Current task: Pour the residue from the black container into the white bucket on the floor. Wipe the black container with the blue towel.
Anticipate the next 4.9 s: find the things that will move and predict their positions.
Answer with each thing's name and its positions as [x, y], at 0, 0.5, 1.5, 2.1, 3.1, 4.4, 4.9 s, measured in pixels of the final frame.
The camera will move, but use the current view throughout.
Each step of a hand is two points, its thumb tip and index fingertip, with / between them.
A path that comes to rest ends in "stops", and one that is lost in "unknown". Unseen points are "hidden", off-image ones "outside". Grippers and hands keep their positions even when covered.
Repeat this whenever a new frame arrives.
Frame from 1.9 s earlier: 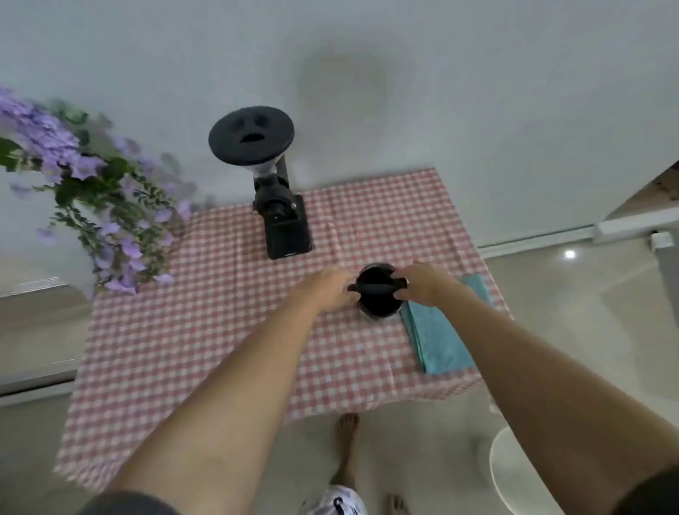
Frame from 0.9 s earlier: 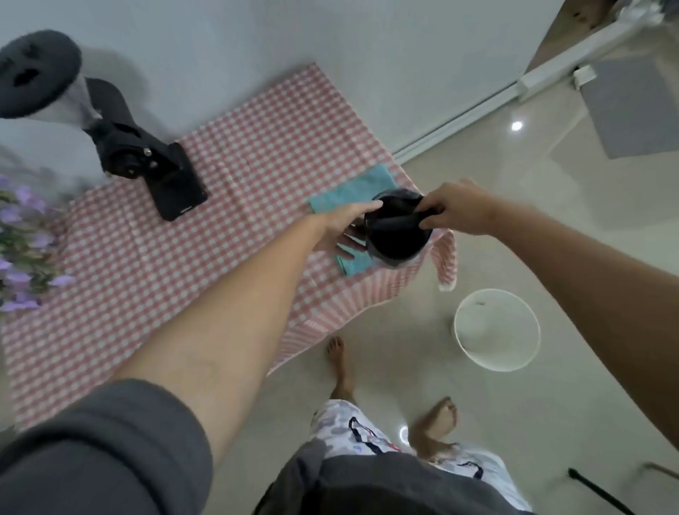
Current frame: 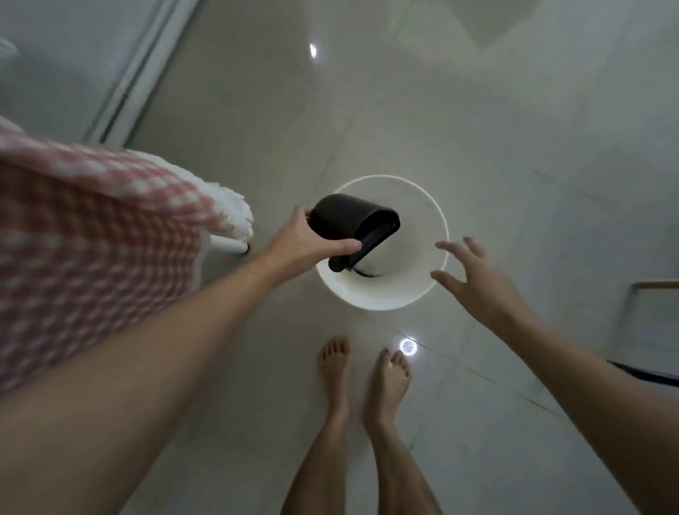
black container with crossbar: [351, 227] [385, 230] [386, 264] [274, 293] hidden hidden hidden
left hand: [367, 248]/[325, 218] [384, 270]/[360, 212] [392, 266]/[374, 251] [177, 333]/[182, 208] unknown
right hand: [433, 274]/[438, 246] [422, 292]/[439, 260] [414, 284]/[417, 252] [356, 262]/[358, 192] unknown

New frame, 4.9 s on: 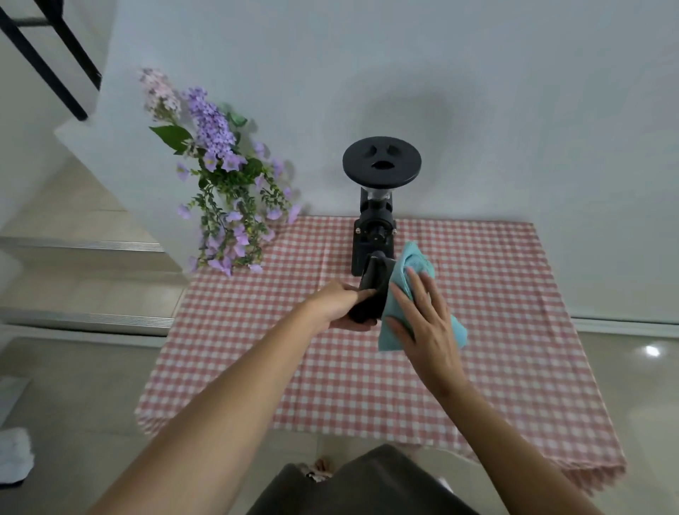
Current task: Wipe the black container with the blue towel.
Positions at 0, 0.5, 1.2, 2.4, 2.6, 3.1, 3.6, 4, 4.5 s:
black container with crossbar: [373, 290] [381, 297] [385, 279] [372, 296] [358, 276] [349, 268] [355, 236] [343, 215] [350, 215]
blue towel: [414, 301] [426, 324] [415, 310] [409, 308] [392, 297] [385, 287] [385, 288] [375, 264] [387, 247]
left hand: [375, 293]/[374, 306] [380, 302]/[381, 309] [378, 291]/[384, 296] [382, 281]/[390, 262] [374, 257]/[365, 240] [364, 228]/[375, 237] [335, 220]/[374, 226] [310, 201]/[369, 205] [362, 193]/[369, 201]
right hand: [393, 320]/[396, 285] [410, 259]/[406, 267] [418, 258]/[410, 277] [404, 252]/[390, 226] [387, 264]/[375, 226] [382, 252]/[369, 219] [410, 229]/[387, 218] [388, 243]/[395, 199] [396, 220]/[398, 185]

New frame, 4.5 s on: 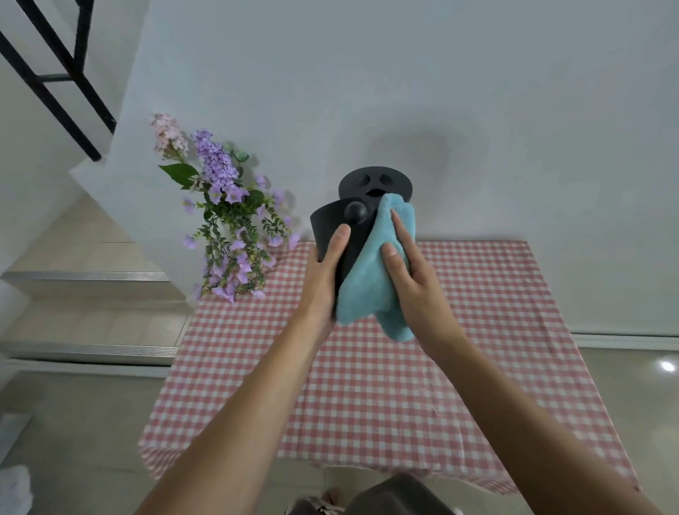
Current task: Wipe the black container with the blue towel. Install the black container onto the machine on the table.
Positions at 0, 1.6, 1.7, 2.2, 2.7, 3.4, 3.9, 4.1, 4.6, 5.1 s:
black container with crossbar: [345, 242] [365, 266] [362, 268] [366, 290] [378, 312] [403, 304] [429, 314] [438, 313] [387, 306] [375, 302]
blue towel: [377, 271] [411, 309] [396, 309] [450, 304] [445, 314] [508, 403] [550, 412] stops
left hand: [354, 222]/[363, 228] [372, 257]/[366, 231] [366, 261]/[360, 232] [382, 315]/[374, 235] [389, 346]/[381, 259] [417, 332]/[366, 270] [439, 336]/[378, 288] [439, 330]/[382, 286] [382, 343]/[369, 291] [365, 337]/[358, 292]
right hand: [386, 245]/[387, 213] [419, 251]/[413, 215] [412, 254]/[403, 219] [398, 269]/[378, 260] [397, 298]/[383, 293] [477, 351]/[467, 343] [461, 346]/[465, 315] [429, 333]/[427, 299] [395, 336]/[387, 289] [388, 332]/[384, 287]

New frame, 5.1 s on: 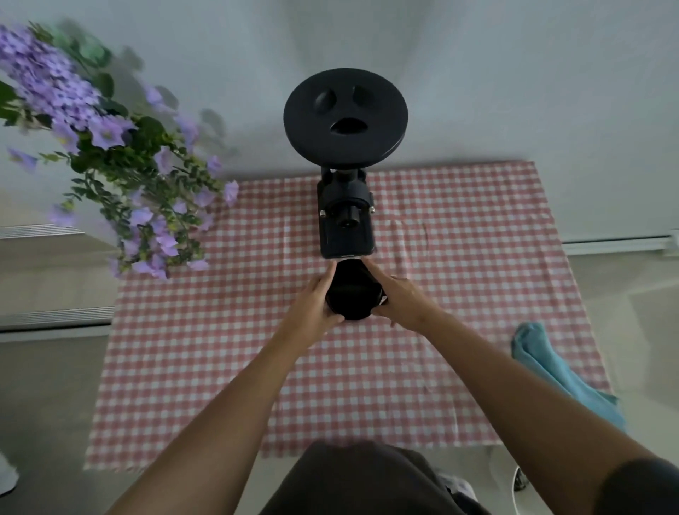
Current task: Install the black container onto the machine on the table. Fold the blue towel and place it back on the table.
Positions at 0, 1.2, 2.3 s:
black container with crossbar: [354, 289] [391, 313] [391, 313]
blue towel: [562, 374] [607, 422] [550, 374]
left hand: [343, 317]/[329, 259] [591, 402]/[574, 380] [516, 469]/[513, 434]
right hand: [371, 310]/[363, 253] [650, 406]/[624, 386] [621, 449]/[597, 409]

